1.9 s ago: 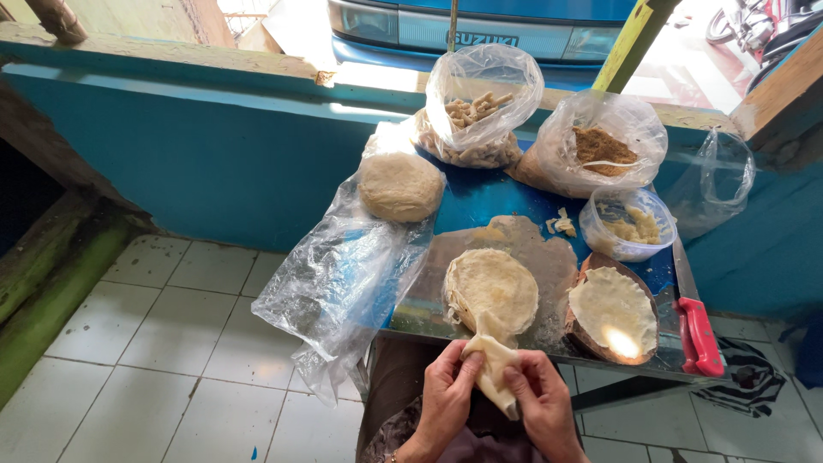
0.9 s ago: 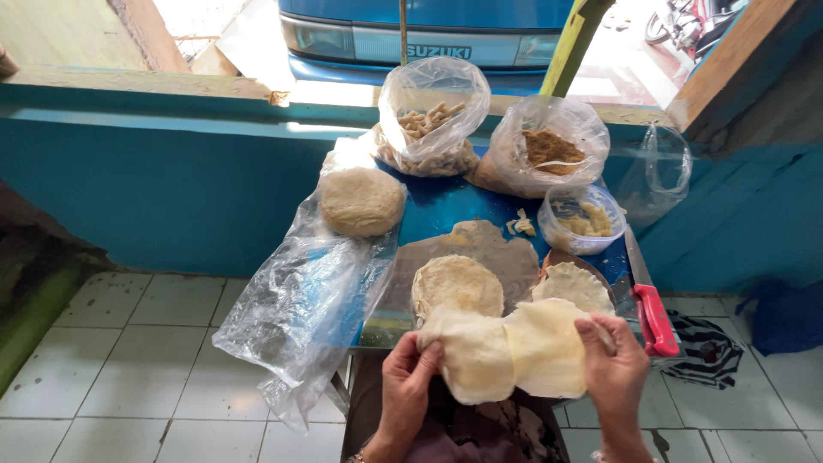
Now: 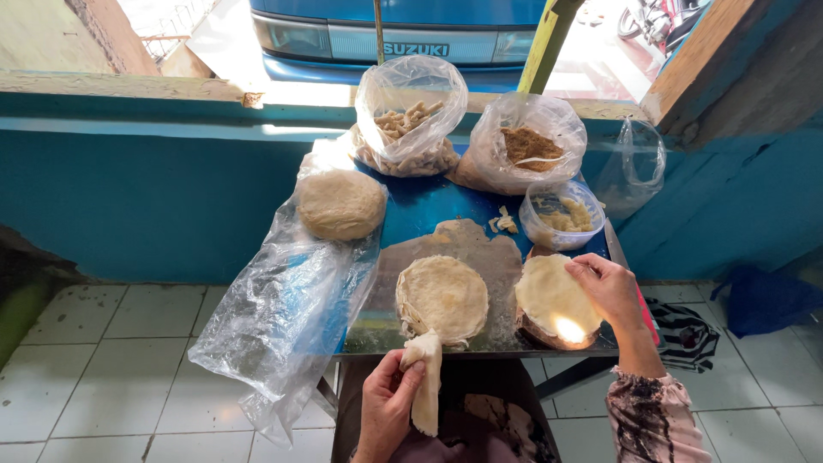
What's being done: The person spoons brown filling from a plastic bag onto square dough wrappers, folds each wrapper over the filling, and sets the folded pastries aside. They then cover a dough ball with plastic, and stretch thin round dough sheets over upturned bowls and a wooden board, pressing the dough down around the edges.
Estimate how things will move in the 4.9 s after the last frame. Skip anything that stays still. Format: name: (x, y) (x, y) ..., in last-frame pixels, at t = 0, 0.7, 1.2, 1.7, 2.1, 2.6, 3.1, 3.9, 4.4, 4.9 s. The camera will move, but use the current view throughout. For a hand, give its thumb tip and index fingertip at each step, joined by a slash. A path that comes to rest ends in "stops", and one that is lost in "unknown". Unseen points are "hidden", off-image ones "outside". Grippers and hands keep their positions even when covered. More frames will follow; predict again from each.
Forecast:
thin round dough sheet: (423, 378) (474, 377) (475, 387) (474, 386) (471, 380) (476, 407) (469, 398) (481, 387) (488, 409) (519, 359)
thin round dough sheet: (423, 378) (473, 377) (473, 387) (473, 386) (470, 381) (475, 407) (467, 398) (471, 388) (483, 410) (467, 382)
left hand: (420, 366)/(425, 358) (451, 351)/(467, 352) (461, 364)/(465, 369) (470, 386)/(470, 379) (447, 376)/(457, 368) (483, 403)/(475, 393) (463, 392)/(456, 382) (444, 379)/(444, 374) (473, 388)/(471, 381) (450, 373)/(451, 370)
right hand: (568, 264)/(572, 261) (490, 365)/(494, 353) (475, 398)/(487, 384) (479, 399)/(482, 385) (493, 380)/(490, 375) (482, 393)/(488, 384) (506, 377)/(498, 366) (505, 368)/(500, 362) (494, 373)/(486, 370) (538, 332)/(540, 326)

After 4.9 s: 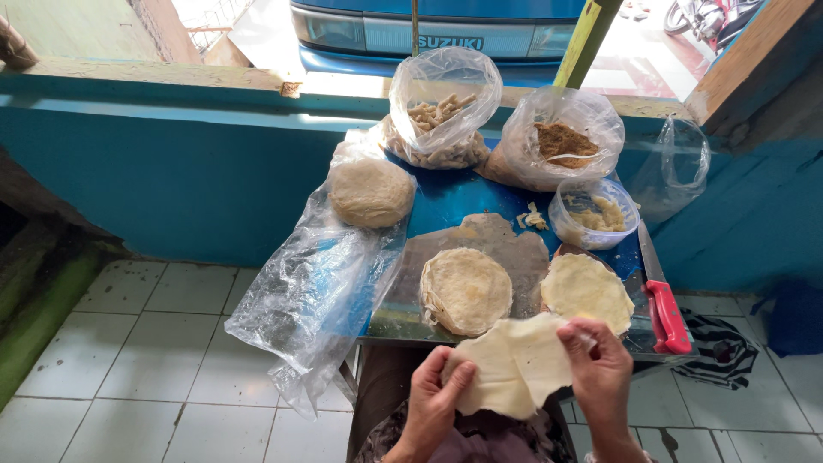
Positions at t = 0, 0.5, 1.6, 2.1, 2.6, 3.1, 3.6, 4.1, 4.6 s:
thin round dough sheet: (540, 356) (577, 307) (586, 295) (586, 295) (584, 295) (586, 291) (586, 291) (586, 291) hidden
thin round dough sheet: (486, 376) (445, 350) (429, 366) (429, 367) (433, 368) (463, 381) (530, 383) (559, 349) (587, 294)
left hand: (469, 365)/(470, 362) (422, 346)/(426, 344) (432, 352)/(434, 351) (434, 351)/(436, 350) (437, 353)/(439, 351) (472, 365)/(474, 361) (508, 339)/(523, 343) (534, 334)/(536, 332) (562, 292)/(566, 290)
right hand: (561, 331)/(564, 325) (607, 270)/(606, 266) (609, 280)/(609, 252) (613, 304)/(613, 289) (620, 308)/(616, 297) (623, 319)/(621, 301) (555, 362)/(544, 336) (593, 339)/(592, 306) (614, 318)/(611, 303)

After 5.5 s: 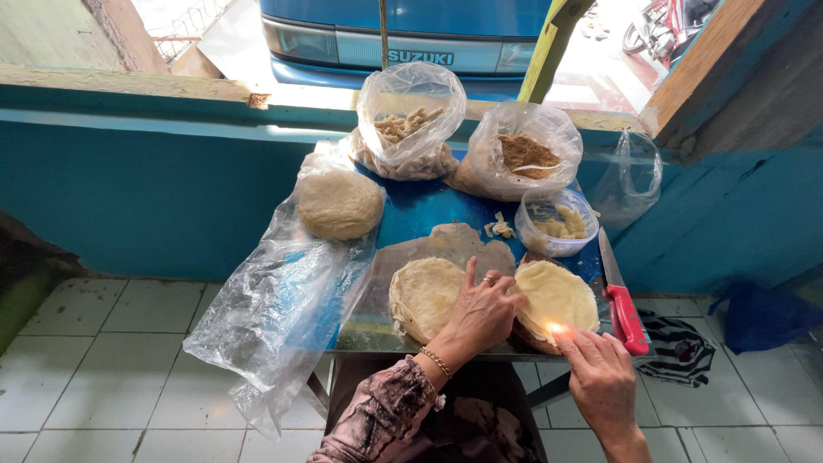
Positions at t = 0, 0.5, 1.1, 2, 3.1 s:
left hand: (510, 308)/(523, 301) (535, 287)/(513, 261) (414, 322)/(408, 291) (415, 320)/(404, 297) (430, 294)/(431, 291)
right hand: (578, 356)/(561, 333) (576, 356)/(562, 332) (499, 339)/(495, 323) (427, 323)/(430, 309) (430, 308)/(440, 297)

